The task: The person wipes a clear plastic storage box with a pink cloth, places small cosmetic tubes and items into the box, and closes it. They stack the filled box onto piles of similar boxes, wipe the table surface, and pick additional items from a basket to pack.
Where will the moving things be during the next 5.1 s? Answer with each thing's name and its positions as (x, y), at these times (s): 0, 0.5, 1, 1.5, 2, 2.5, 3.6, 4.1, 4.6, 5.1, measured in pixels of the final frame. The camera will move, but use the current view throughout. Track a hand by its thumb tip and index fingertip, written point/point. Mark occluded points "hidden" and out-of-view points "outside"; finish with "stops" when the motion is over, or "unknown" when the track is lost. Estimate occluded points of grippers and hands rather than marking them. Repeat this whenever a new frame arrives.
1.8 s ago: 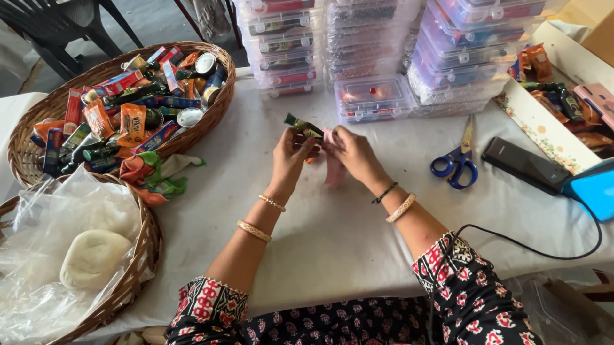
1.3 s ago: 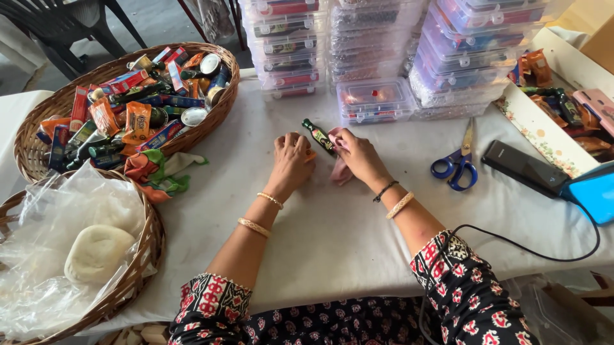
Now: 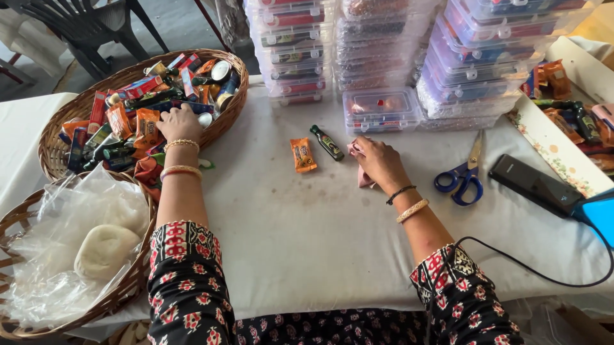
pink cloth: (363, 168) (359, 172) (354, 148) (340, 150) (350, 150) (348, 154) (333, 177) (348, 136) (353, 135) (374, 133)
red and blue toothpaste box: hidden hidden (292, 137) (315, 135) (306, 139) stops
miniature cupcake with orange top: (204, 120) (204, 120) (204, 120) (204, 120) (204, 120) hidden (333, 164) (293, 130) (328, 172) (332, 174)
left hand: (191, 122)/(185, 113) (178, 124)/(174, 123) (298, 118)/(295, 105) (314, 110)/(299, 104) (248, 104)/(242, 98) (202, 112)/(196, 103) (320, 145)/(333, 149) (283, 122)/(286, 115) (330, 167)/(329, 160) (337, 179)/(334, 164)
right hand: (351, 152)/(357, 146) (350, 155)/(355, 147) (367, 125)/(356, 124) (341, 144)/(342, 133) (349, 143)/(354, 137) (345, 148)/(354, 143) (346, 146)/(331, 147) (354, 134)/(356, 131) (366, 139)/(367, 126) (386, 123)/(386, 128)

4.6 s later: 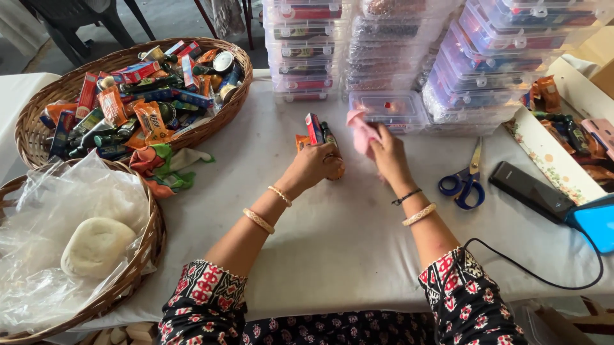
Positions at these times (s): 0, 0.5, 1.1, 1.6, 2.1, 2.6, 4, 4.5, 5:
pink cloth: (361, 132) (383, 132) (396, 153) (396, 153) (396, 153) (396, 153) (396, 153) (396, 153) (420, 166)
miniature cupcake with orange top: (334, 169) (339, 171) hidden hidden (319, 168) stops
clear plastic storage box: (388, 110) (388, 110) (388, 110) (386, 107) (377, 97) (359, 87) hidden hidden hidden
left hand: (338, 163)/(337, 157) (345, 175)/(343, 160) (365, 137)/(370, 114) (362, 117)/(350, 103) (343, 106)/(338, 98) (315, 98)/(314, 92) unknown
right hand: (372, 138)/(372, 125) (393, 122)/(391, 127) (411, 126)/(419, 124) (407, 130)/(421, 116) (400, 116)/(418, 102) (413, 107)/(423, 87) (388, 120)/(380, 124) (383, 124)/(377, 126) (359, 149)/(371, 140)

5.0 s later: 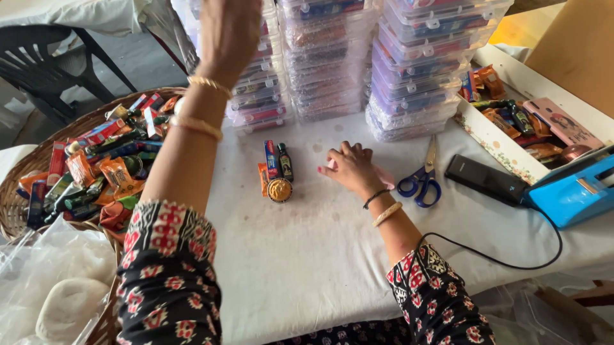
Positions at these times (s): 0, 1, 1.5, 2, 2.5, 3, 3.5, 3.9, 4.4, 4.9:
pink cloth: (380, 176) (356, 168) (345, 164) (371, 169) stops
small dark green bottle: (285, 162) (295, 170) (294, 160) stops
orange snack packet: (263, 178) (283, 179) (274, 179) stops
red and blue toothpaste box: (272, 159) (296, 166) (290, 164) stops
clear plastic bag: hidden hidden hidden (57, 251) (43, 258) (39, 183) (279, 157) (275, 163) stops
left hand: (254, 3)/outside (298, 192)/(284, 162) (204, 268)/(197, 241) (34, 267)/(15, 259) outside outside (253, 164)/(243, 153) (242, 163)/(247, 162) stops
right hand: (320, 170)/(331, 159) (317, 179)/(310, 152) (354, 140)/(345, 141) (352, 140)/(356, 132) (346, 145)/(351, 135) (365, 141)/(360, 135) (310, 159)/(309, 142) (305, 161)/(304, 146) (306, 159)/(312, 145) (306, 160)/(311, 143)

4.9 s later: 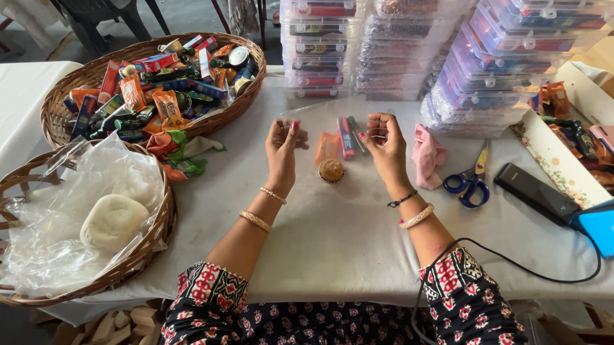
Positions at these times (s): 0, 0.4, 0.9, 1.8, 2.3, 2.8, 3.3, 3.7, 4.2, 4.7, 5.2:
red and blue toothpaste box: (344, 137) (344, 137) (344, 137) (344, 137) (344, 137) (344, 137) (344, 137) (344, 137) (354, 133) (374, 123) (329, 157)
miniature cupcake with orange top: (331, 171) (331, 171) (331, 171) (331, 171) (331, 171) (331, 171) (331, 171) (352, 162) (368, 162) (390, 161) (390, 161)
clear plastic bag: (330, 131) (329, 132) (330, 134) (323, 143) (335, 150) (340, 145) (310, 128) (314, 139) (311, 139) (315, 142) (325, 148)
left hand: (296, 124)/(298, 126) (295, 124)/(295, 129) (295, 124)/(297, 128) (290, 122)/(303, 130) (326, 193)/(347, 128) (322, 193)/(339, 128) (298, 171)/(297, 104) (299, 178)/(301, 114) (297, 176)/(298, 114) (302, 180)/(304, 119) (307, 182)/(313, 123)
right hand: (360, 135)/(370, 119) (361, 136)/(370, 119) (360, 136)/(371, 118) (353, 147)/(332, 142) (369, 130)/(335, 135) (387, 120)/(341, 122) (359, 141)/(354, 138) (348, 177)/(347, 151) (367, 145)/(369, 130) (397, 128)/(390, 119) (353, 153)/(347, 145)

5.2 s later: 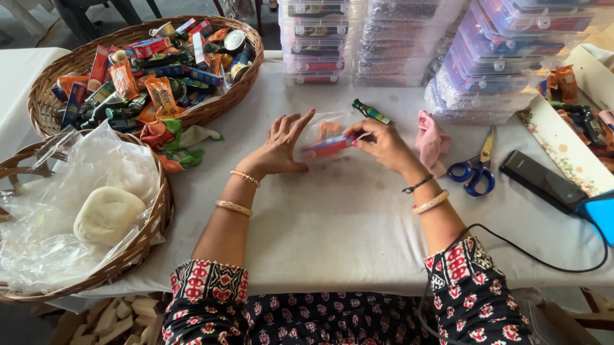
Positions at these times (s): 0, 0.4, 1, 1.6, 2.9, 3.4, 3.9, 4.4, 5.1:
small dark green bottle: (371, 112) (371, 112) (372, 115) (376, 108) (327, 147) (313, 157) stops
orange snack packet: (330, 132) (330, 132) (330, 132) (330, 132) (330, 132) (330, 132) (327, 137) (344, 146) (351, 138)
red and blue toothpaste box: (329, 147) (327, 153) (314, 169) stops
clear plastic bag: (324, 137) (328, 147) (333, 149) (324, 151) (322, 147) (320, 152) stops
left hand: (306, 172)/(312, 111) (312, 176)/(320, 115) (319, 182)/(327, 118) (309, 136)/(309, 121) (298, 127)/(298, 124) (299, 126)/(298, 125) (299, 127)/(297, 126) (294, 125)/(295, 121) (297, 122)/(296, 119)
right hand: (354, 142)/(347, 134) (346, 152)/(338, 145) (381, 127)/(380, 115) (384, 121)/(385, 102) (353, 135)/(349, 121) (340, 148)/(332, 146) (343, 144)/(340, 122) (359, 147)/(354, 133) (367, 129)/(367, 121)

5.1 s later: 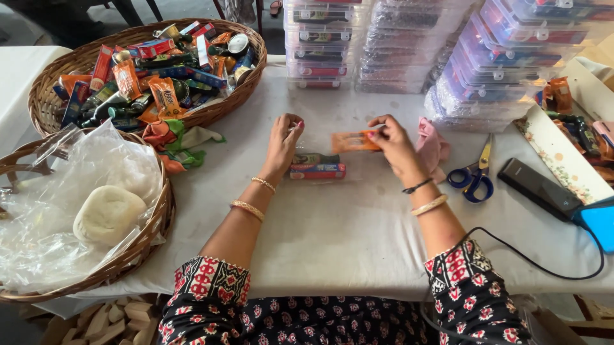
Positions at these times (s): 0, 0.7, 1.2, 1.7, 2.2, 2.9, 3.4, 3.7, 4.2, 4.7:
orange snack packet: (355, 142) (316, 146) (316, 148) (316, 148) (316, 148) (316, 148) (316, 148) (316, 144) (316, 145) (314, 149)
miniature cupcake with orange top: (401, 156) (401, 156) (388, 144) (363, 152) (357, 147) (344, 145) (342, 144) (340, 144) (334, 142) (331, 143)
left hand: (301, 125)/(300, 122) (301, 125)/(300, 121) (304, 129)/(302, 126) (305, 130)/(302, 128) (307, 132)/(306, 127) (306, 130)/(304, 127) (308, 132)/(306, 128) (309, 134)/(305, 128) (312, 136)/(307, 128) (314, 138)/(311, 131)
right hand: (370, 134)/(370, 125) (355, 132)/(348, 125) (372, 152)/(383, 138) (358, 164)/(356, 142) (353, 159)/(355, 137) (351, 147)/(347, 138) (347, 147)/(347, 130) (343, 148)/(345, 135) (340, 151)/(342, 136) (338, 151)/(345, 137)

